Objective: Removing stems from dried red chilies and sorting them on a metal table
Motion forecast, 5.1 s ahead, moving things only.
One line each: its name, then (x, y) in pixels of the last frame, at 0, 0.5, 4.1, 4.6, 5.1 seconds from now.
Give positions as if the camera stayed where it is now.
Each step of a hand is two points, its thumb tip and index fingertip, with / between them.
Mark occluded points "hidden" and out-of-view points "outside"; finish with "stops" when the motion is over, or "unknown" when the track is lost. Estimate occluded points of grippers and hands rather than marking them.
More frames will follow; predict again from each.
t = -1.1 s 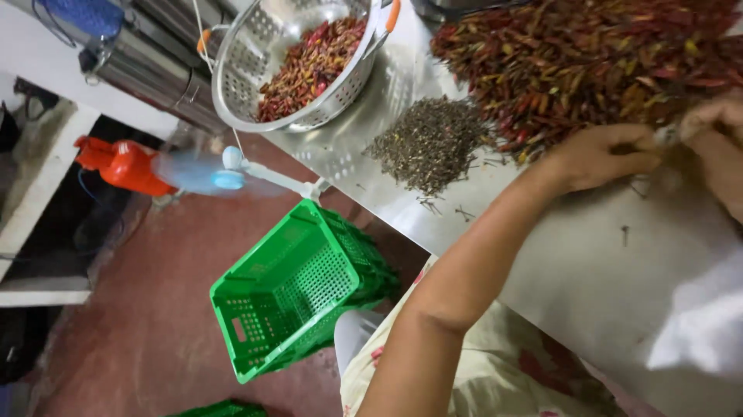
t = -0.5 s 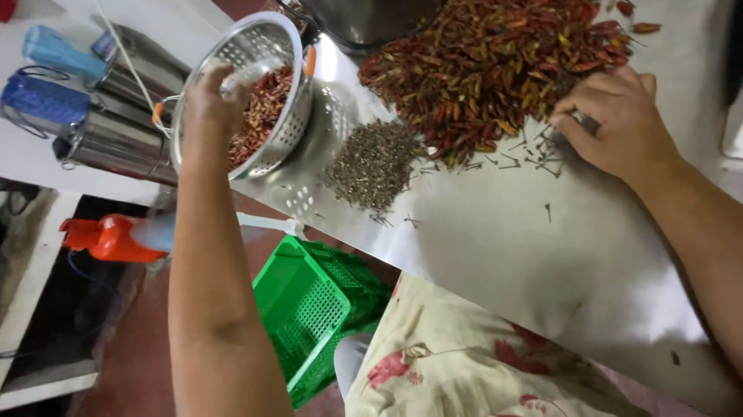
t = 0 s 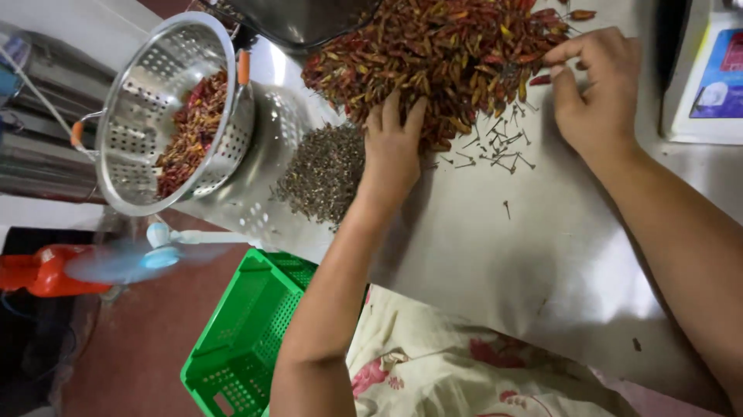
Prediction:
small dried red chili: hidden hidden (395, 110) (380, 125) (433, 138)
left hand: (407, 145)/(420, 98) (374, 176)/(398, 131) (380, 91)/(398, 97) (341, 86)/(378, 84) (380, 83)/(458, 67)
right hand: (565, 69)/(553, 63) (534, 89)/(520, 92) (513, 120)/(511, 128) (477, 165)/(482, 139) (480, 120)/(474, 101)

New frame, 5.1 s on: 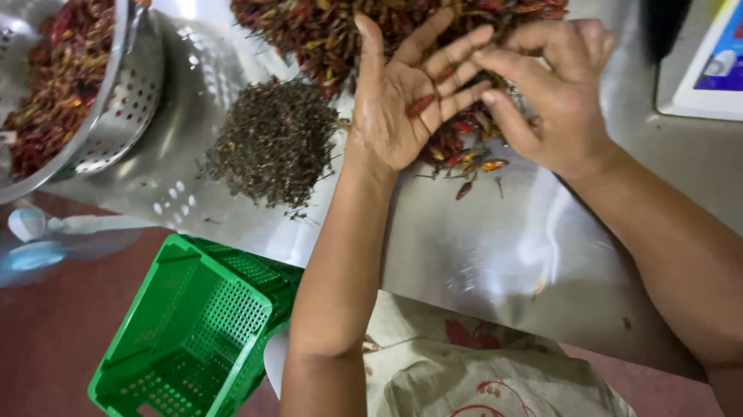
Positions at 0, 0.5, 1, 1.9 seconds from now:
small dried red chili: (420, 104) hidden hidden (419, 185)
left hand: (360, 24)/(453, 13) (477, 69)/(492, 58) (482, 83)/(472, 87) (426, 192)/(415, 188)
right hand: (484, 85)/(479, 59) (495, 68)/(499, 69) (511, 64)/(506, 75) (464, 118)/(462, 115)

